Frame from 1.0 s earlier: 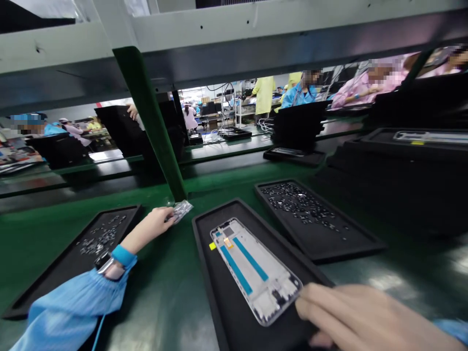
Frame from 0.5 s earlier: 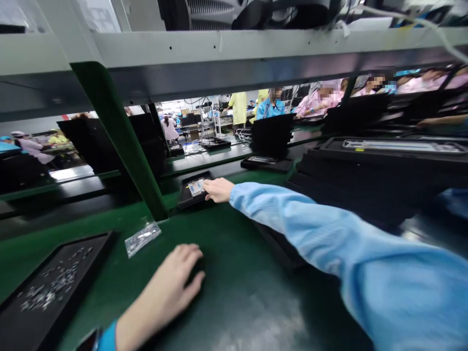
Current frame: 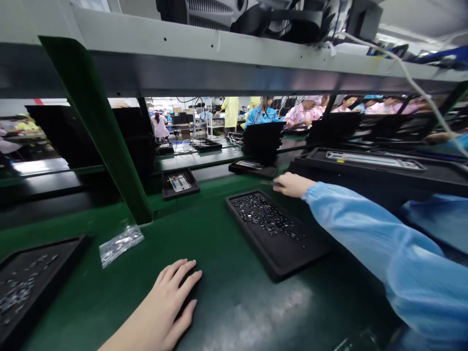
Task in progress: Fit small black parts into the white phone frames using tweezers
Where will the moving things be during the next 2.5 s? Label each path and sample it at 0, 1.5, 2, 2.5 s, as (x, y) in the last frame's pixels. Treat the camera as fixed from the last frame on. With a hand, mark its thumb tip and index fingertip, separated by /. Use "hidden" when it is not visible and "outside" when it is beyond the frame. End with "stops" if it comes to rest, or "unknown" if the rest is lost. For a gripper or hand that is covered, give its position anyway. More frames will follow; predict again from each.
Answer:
black tweezers: (269, 182) (269, 204) stops
right hand: (260, 185)/(266, 187) (259, 204)/(269, 211) (257, 204)/(261, 211) (259, 204)/(265, 212)

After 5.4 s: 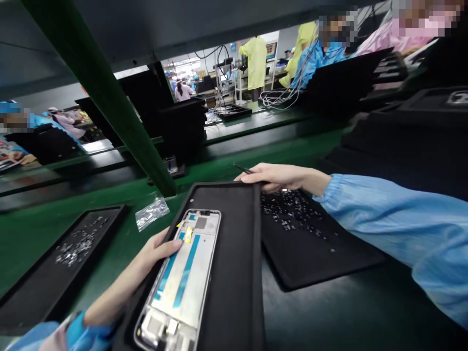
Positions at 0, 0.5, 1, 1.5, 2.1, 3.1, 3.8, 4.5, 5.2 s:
black tray with white phone frame: (201, 273) (236, 282) (243, 286) stops
black tweezers: (246, 171) (263, 202) (270, 210) (266, 217) (213, 211) (215, 227) (212, 238) (214, 215) (227, 198)
left hand: (185, 236)/(188, 226) (198, 265)/(194, 261) (206, 231)/(202, 246) (203, 227)/(200, 244) (201, 235)/(204, 236) (198, 246)/(204, 240) (198, 246)/(204, 240) (198, 244)/(206, 244) (203, 245)/(204, 251)
right hand: (246, 184)/(248, 190) (258, 211)/(256, 212) (263, 214)/(264, 219) (269, 216)/(265, 220) (208, 226)/(209, 232) (210, 233)/(212, 238) (216, 240)/(214, 239) (214, 233)/(213, 237) (207, 199)/(213, 219)

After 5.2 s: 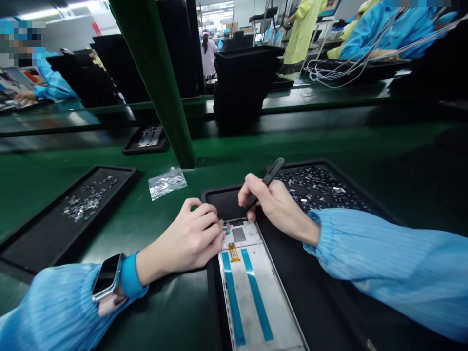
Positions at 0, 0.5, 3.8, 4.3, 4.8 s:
black tray with white phone frame: hidden hidden (364, 119) (283, 152) (238, 253)
black tweezers: (265, 182) (244, 191) hidden (355, 200) (434, 243)
left hand: (224, 230)/(221, 235) (218, 219)/(215, 234) (237, 166)/(229, 156) (218, 146)/(220, 148) (216, 180)/(215, 176)
right hand: (240, 178)/(239, 203) (228, 208)/(231, 208) (315, 129)/(330, 132) (336, 199)/(339, 195) (383, 246)/(361, 237)

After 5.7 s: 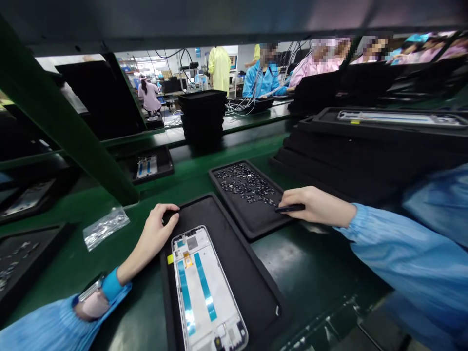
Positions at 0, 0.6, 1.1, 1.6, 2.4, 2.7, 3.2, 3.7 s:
black tweezers: (291, 208) (285, 209) (279, 205) (217, 210) (195, 211) (195, 213) (193, 215) (197, 224)
left hand: (178, 213)/(178, 210) (178, 213)/(179, 210) (178, 213)/(179, 210) (177, 225)/(182, 218) (175, 226)/(177, 232) (175, 225)/(177, 230) (175, 229)/(178, 232) (176, 240)/(182, 235)
right hand: (281, 210)/(279, 214) (283, 210)/(278, 213) (274, 209)/(277, 212) (221, 220)/(223, 221) (180, 229)/(184, 229) (180, 226)/(184, 228) (182, 226)/(184, 227) (191, 231)/(190, 234)

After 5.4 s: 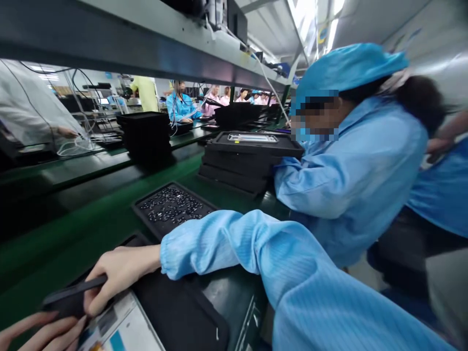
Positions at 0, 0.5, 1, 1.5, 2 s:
black tweezers: (75, 291) (76, 284) (98, 259) (98, 270) (102, 273)
right hand: (96, 307)/(92, 305) (83, 310)/(95, 308) (47, 283)/(77, 304) (80, 296)/(87, 287) (89, 302)/(89, 302)

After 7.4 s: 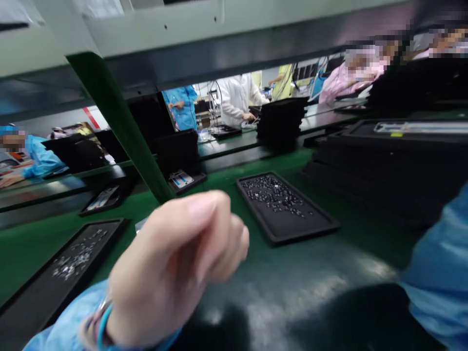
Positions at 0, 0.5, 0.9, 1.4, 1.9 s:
black tweezers: hidden (225, 197) (228, 211) (232, 209) (227, 210)
left hand: (196, 174)/(183, 243) (210, 218)/(209, 228) (213, 218)/(213, 226) (230, 233)/(222, 227) (232, 230)/(228, 229)

